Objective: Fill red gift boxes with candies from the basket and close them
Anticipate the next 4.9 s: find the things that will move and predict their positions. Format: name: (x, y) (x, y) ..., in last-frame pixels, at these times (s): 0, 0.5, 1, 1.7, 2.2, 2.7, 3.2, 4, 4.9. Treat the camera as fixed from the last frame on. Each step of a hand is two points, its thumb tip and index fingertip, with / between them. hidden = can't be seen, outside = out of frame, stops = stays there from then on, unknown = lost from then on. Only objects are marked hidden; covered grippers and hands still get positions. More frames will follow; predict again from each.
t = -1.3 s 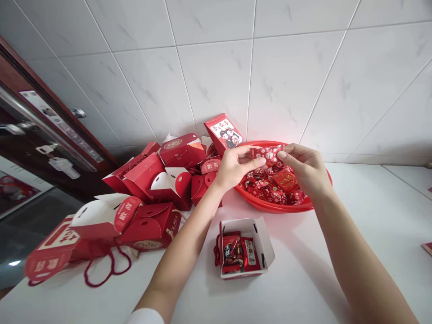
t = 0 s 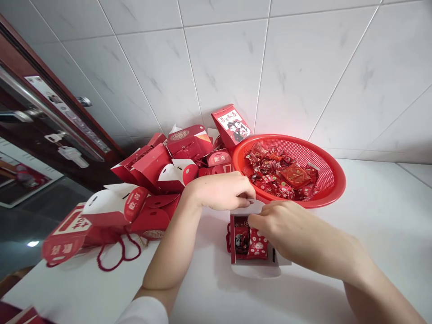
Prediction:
red gift box with cord handle: (253, 240) (252, 239) (256, 237) (258, 245) (247, 261) (246, 264) (252, 260) (254, 255) (256, 256)
left hand: (244, 203)/(239, 210) (245, 203)/(237, 206) (251, 202)/(248, 209) (252, 198)/(262, 204) (238, 253)/(253, 214) (232, 282)/(251, 221) (251, 267)/(251, 203) (251, 240)/(257, 219) (250, 262)/(247, 207)
right hand: (280, 227)/(273, 243) (277, 225)/(266, 240) (290, 213)/(282, 220) (288, 237)/(293, 250) (295, 268)/(287, 274) (302, 273)/(294, 282) (293, 254)/(291, 240) (296, 245)/(286, 237) (272, 264)/(263, 246)

